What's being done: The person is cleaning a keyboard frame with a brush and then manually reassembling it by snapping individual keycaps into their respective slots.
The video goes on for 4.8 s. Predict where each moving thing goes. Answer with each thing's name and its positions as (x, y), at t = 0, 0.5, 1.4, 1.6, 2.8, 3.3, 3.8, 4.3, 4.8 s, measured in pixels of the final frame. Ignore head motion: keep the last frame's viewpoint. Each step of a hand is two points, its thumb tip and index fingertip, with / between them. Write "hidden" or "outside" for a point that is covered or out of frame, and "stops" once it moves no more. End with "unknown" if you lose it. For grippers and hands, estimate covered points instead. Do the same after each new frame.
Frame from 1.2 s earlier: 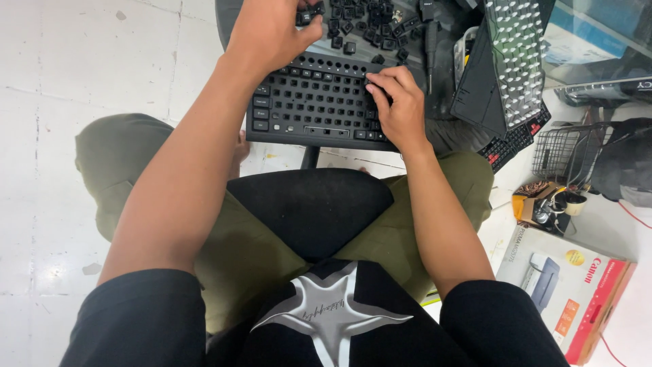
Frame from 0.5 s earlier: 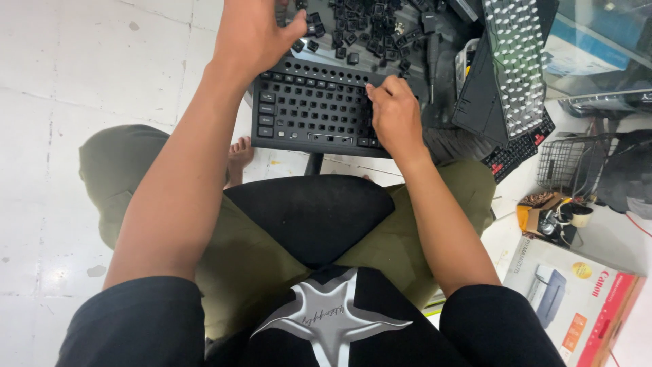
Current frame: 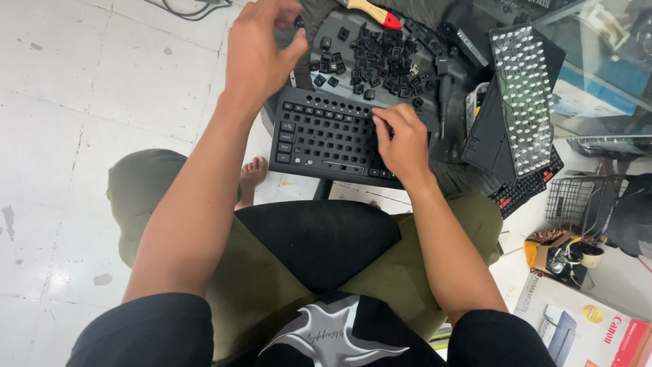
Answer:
black keycap: (300, 21) (306, 6) (313, 8) (315, 12) hidden hidden hidden (319, 23) (315, 21)
black keycap: hidden hidden hidden (380, 66) (404, 89) (378, 125) (374, 124) (373, 124) hidden
left hand: (300, 33)/(297, 13) (307, 17)/outside (315, 17)/(312, 0) (315, 22)/(313, 6) (320, 26)/(306, 31) unknown
right hand: (377, 118)/(373, 110) (339, 78)/(331, 65) (373, 60)/(384, 45) (376, 67)/(378, 58) (399, 98)/(406, 85) (379, 130)/(378, 118) (375, 128)/(373, 123) (378, 127)/(374, 123) (385, 70)/(386, 64)

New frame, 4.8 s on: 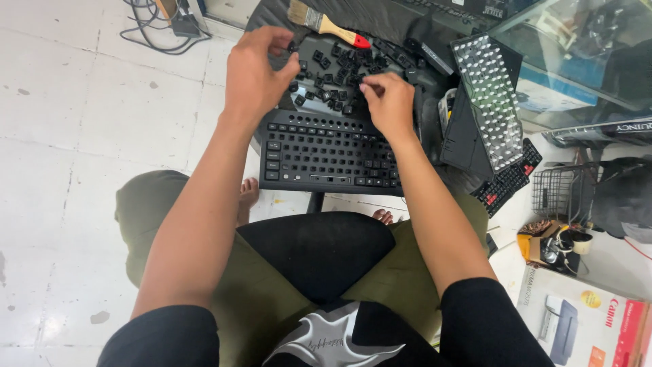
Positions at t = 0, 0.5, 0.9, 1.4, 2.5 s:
black keycap: (292, 47) (294, 45) (299, 50) (302, 52) (304, 58)
black keycap with white legend: hidden (359, 66) (364, 89) (380, 109) (401, 120)
left hand: (295, 57)/(291, 37) (295, 56)/(292, 36) (301, 58)/(297, 41) (304, 60)/(300, 43) (305, 66)/(298, 59)
right hand: (362, 85)/(362, 79) (361, 71)/(356, 62) (368, 92)/(366, 80) (382, 112)/(379, 103) (403, 123)/(403, 115)

